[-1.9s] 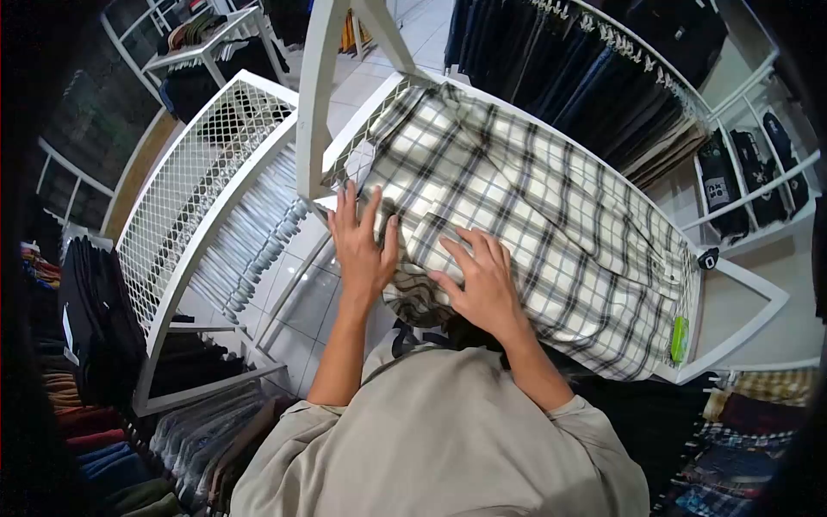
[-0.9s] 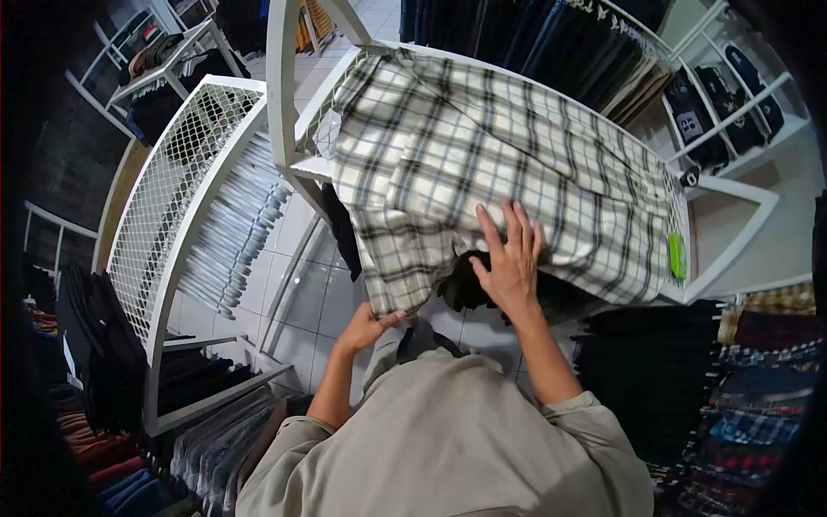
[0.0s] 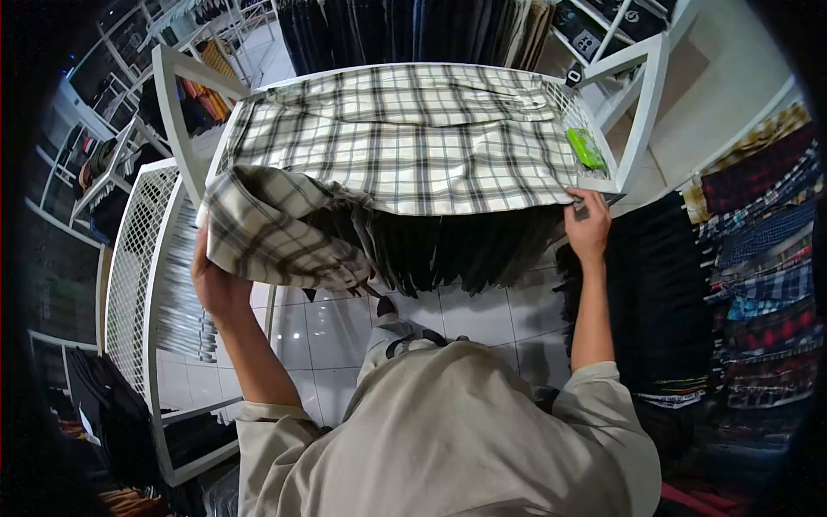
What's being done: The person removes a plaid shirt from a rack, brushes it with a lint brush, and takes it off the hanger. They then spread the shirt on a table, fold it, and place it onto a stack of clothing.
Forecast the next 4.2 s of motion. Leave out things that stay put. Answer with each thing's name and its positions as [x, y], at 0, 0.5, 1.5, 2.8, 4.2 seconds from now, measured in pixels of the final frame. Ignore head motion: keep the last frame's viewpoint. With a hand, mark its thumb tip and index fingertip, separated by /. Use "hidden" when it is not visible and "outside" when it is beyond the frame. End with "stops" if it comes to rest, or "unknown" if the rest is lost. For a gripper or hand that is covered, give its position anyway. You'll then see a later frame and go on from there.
cream plaid shirt: [394, 149] [399, 112] [446, 103] [450, 101] [340, 108]
left hand: [200, 233]/[217, 200] [241, 54]/[261, 43] [489, 155]/[471, 131] [542, 124]/[542, 117] [312, 139]/[309, 144]
right hand: [570, 204]/[572, 189] [548, 93]/[548, 83] [593, 142]/[599, 133] [567, 120]/[566, 111] [333, 156]/[337, 152]

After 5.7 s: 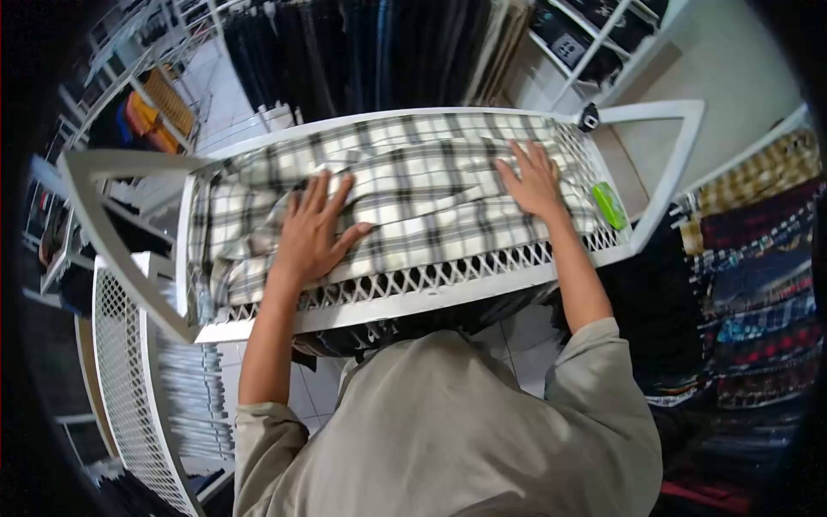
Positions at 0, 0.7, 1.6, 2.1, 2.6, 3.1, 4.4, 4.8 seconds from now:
cream plaid shirt: [388, 200] [429, 197] [304, 203] [281, 216] [274, 208] [236, 188] [442, 290] [436, 347]
left hand: [367, 226]/[346, 178] [581, 227]/[578, 216] [224, 255]/[231, 256] [200, 274]/[196, 283] [218, 263]/[190, 261] [170, 244]/[137, 219] [371, 341]/[367, 328] [375, 416]/[347, 384]
right hand: [499, 165]/[515, 144] [531, 126]/[535, 119] [303, 54]/[296, 51] [232, 117]/[244, 109] [242, 134]/[248, 119] [267, 16]/[272, 8] [523, 293]/[501, 293] [520, 280]/[480, 290]

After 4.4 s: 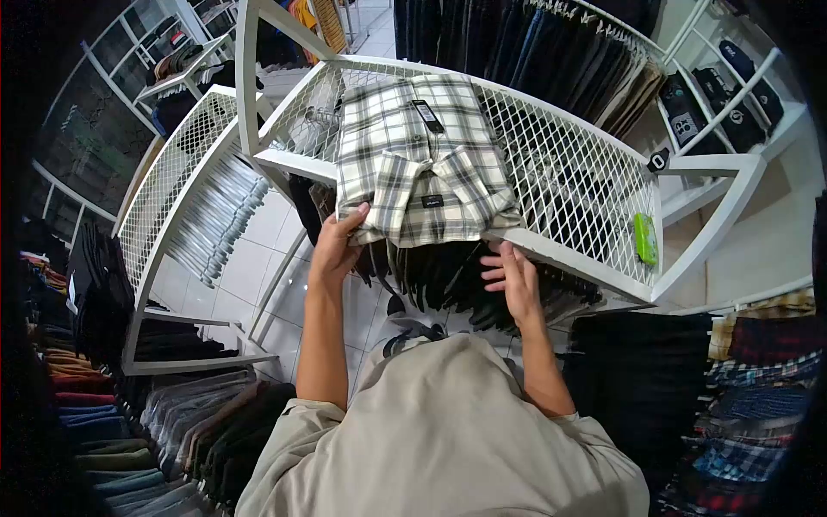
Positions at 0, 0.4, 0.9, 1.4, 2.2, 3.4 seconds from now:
cream plaid shirt: [420, 162] [390, 199] [367, 216] [227, 216] [181, 179] [226, 167]
left hand: [362, 207]/[368, 203] [322, 259]/[325, 234] [318, 222]/[325, 207] [227, 270]/[226, 240] [179, 215]/[157, 214] [433, 251]/[429, 230]
right hand: [503, 244]/[491, 248] [510, 236]/[473, 231] [458, 214]/[462, 210] [325, 202]/[322, 185] [247, 150]/[255, 128] [469, 258]/[474, 240]

